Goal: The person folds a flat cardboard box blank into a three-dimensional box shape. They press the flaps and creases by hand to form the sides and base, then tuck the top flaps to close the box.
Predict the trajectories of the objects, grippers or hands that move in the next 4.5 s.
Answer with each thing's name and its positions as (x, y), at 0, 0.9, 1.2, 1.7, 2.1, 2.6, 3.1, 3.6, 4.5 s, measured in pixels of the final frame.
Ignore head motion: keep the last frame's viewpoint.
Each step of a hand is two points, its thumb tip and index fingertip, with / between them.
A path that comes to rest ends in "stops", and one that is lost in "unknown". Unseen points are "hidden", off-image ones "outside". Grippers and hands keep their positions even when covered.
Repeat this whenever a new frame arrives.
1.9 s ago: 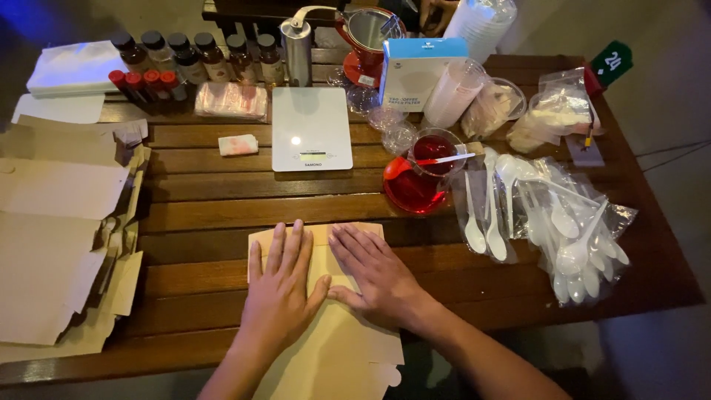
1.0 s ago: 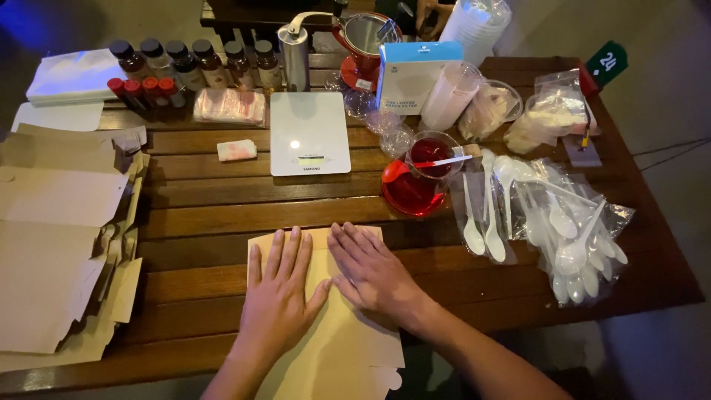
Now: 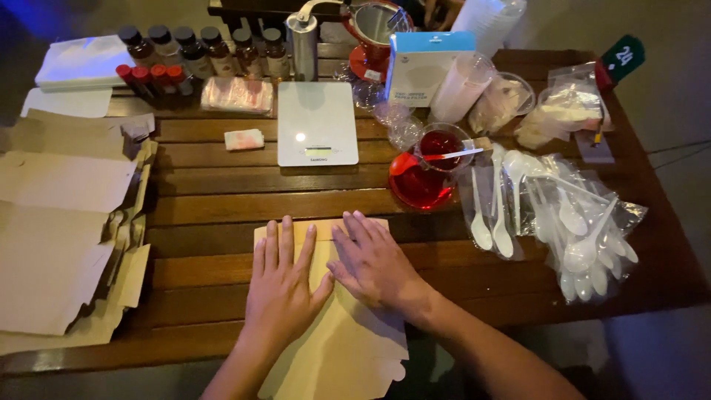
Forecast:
right hand: (331, 268)/(331, 228) (341, 286)/(342, 233) (336, 284)/(335, 234) (339, 285)/(326, 235) (331, 268)/(327, 228) (332, 284)/(333, 232) (317, 274)/(310, 228) (341, 279)/(341, 231) (331, 276)/(332, 232)

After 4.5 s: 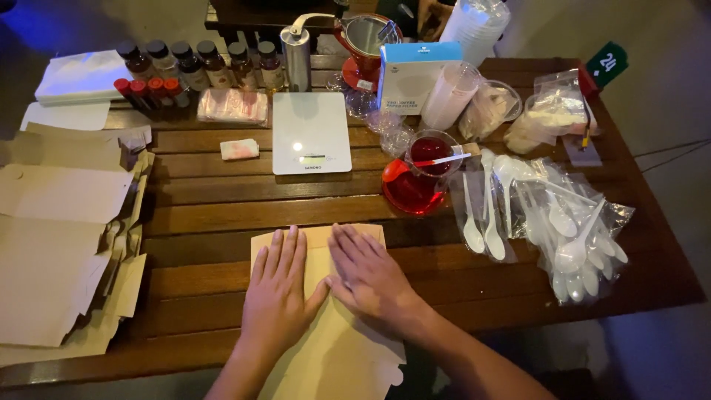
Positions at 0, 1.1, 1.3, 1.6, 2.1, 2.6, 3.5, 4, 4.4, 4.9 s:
brown cardboard box blank: (328, 318) (326, 314) (330, 311) (327, 312) (328, 299) (323, 299) stops
left hand: (328, 281)/(303, 234) (309, 271)/(303, 225) (311, 271)/(301, 226) (308, 266)/(304, 226) (355, 348)/(347, 301) (344, 345)/(339, 296) (331, 300)/(321, 262) (329, 299)/(309, 252) (331, 300)/(298, 249) (325, 303)/(299, 251)
right hand: (327, 281)/(327, 237) (336, 286)/(329, 225) (337, 270)/(324, 220) (342, 241)/(338, 229) (359, 222)/(335, 206) (354, 312)/(344, 288) (338, 309)/(337, 284) (327, 290)/(318, 249) (338, 294)/(346, 244) (313, 310)/(315, 256)

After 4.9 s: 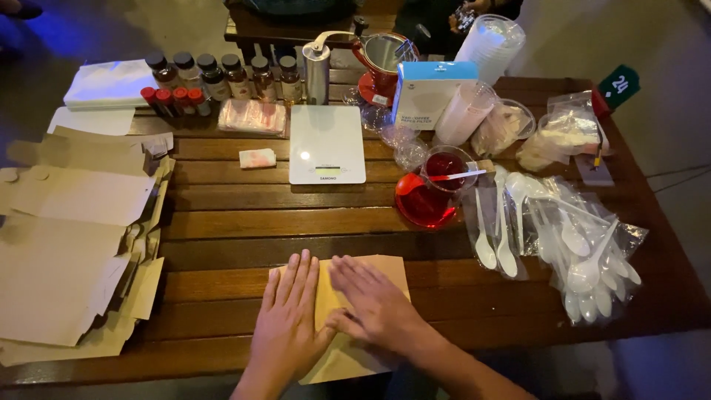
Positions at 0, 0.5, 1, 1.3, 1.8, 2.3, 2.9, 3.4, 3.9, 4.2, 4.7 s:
left hand: (339, 314)/(315, 261) (347, 314)/(340, 268) (346, 314)/(310, 262) (336, 315)/(304, 262) (346, 316)/(290, 259) (347, 313)/(296, 258) (347, 315)/(301, 259) (349, 312)/(317, 262) (354, 315)/(330, 263) (353, 317)/(321, 263) (356, 315)/(316, 260)
right hand: (327, 320)/(330, 266) (350, 318)/(353, 268) (353, 310)/(356, 271) (317, 299)/(303, 259) (333, 300)/(315, 263) (354, 297)/(336, 259) (320, 299)/(302, 264) (359, 308)/(348, 269) (360, 308)/(355, 269) (357, 308)/(355, 274) (352, 308)/(341, 271)

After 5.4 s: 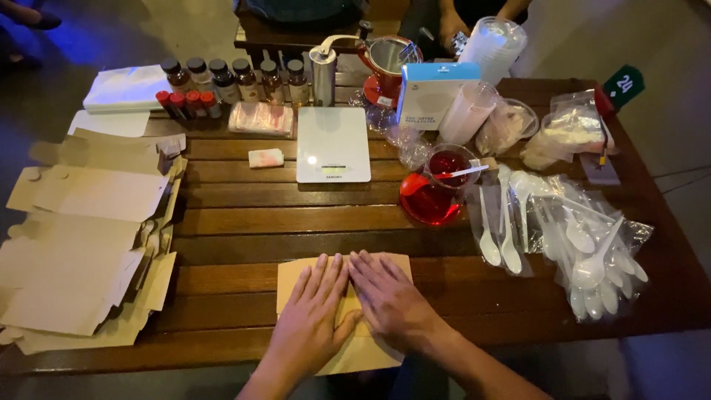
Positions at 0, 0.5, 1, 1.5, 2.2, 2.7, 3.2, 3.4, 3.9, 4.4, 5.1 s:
brown cardboard box blank: (344, 311) (343, 313) (341, 312) (340, 311) (342, 309) (339, 294) (331, 292) (332, 290) (336, 267) (342, 275) (343, 257)
left hand: (361, 313)/(346, 263) (349, 312)/(320, 258) (348, 312)/(314, 257) (349, 313)/(301, 255) (344, 317)/(294, 252) (337, 352)/(271, 270) (331, 350)/(261, 271) (330, 353)/(257, 272) (331, 354)/(273, 271) (315, 372)/(324, 321) (312, 329)/(302, 284)
right hand: (359, 302)/(350, 265) (370, 303)/(372, 261) (352, 308)/(350, 265) (361, 309)/(374, 258) (366, 306)/(376, 255) (363, 333)/(354, 277) (359, 306)/(350, 280) (367, 279)/(369, 284) (366, 188)/(380, 191) (379, 311)/(370, 280) (402, 298)/(388, 259)

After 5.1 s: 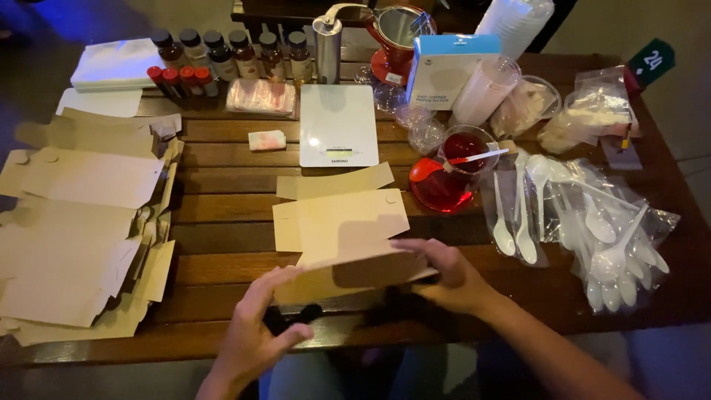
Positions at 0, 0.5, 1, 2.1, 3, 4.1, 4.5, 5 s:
left hand: (315, 323)/(303, 275) (311, 281)/(277, 240) (340, 291)/(337, 248) (346, 293)/(341, 247) (348, 284)/(333, 234) (359, 289)/(330, 230) (365, 291)/(350, 243) (348, 288)/(331, 239)
right hand: (409, 289)/(394, 249) (394, 265)/(407, 227) (380, 268)/(379, 232) (353, 283)/(352, 236) (354, 282)/(358, 233) (365, 291)/(360, 246) (368, 291)/(361, 249) (371, 288)/(365, 245)

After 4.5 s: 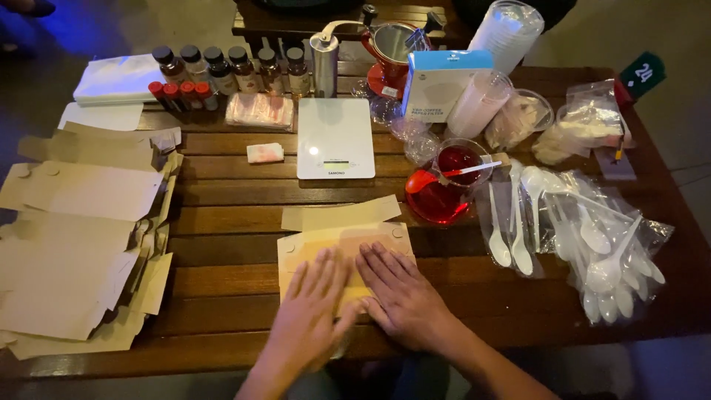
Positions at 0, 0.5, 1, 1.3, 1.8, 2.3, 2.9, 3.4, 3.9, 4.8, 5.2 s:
brown cardboard box blank: (347, 262) (345, 261) (345, 259) (344, 259) (344, 259) (346, 261) (345, 260) (346, 262) (346, 262) (348, 272) (347, 289)
left hand: (361, 301)/(345, 254) (344, 299)/(327, 250) (348, 304)/(326, 249) (339, 299)/(326, 250) (358, 304)/(343, 253) (332, 296)/(319, 250) (340, 308)/(319, 250) (339, 307)/(314, 246) (339, 314)/(305, 242) (318, 339)/(300, 305) (318, 365)/(308, 348)
right hand: (365, 301)/(357, 259) (367, 299)/(361, 255) (347, 293)/(339, 252) (368, 295)/(368, 248) (367, 296)/(368, 248) (337, 292)/(325, 252) (377, 298)/(368, 256) (368, 293)/(372, 231) (359, 290)/(354, 222) (364, 244)/(360, 209) (357, 238)/(352, 205)

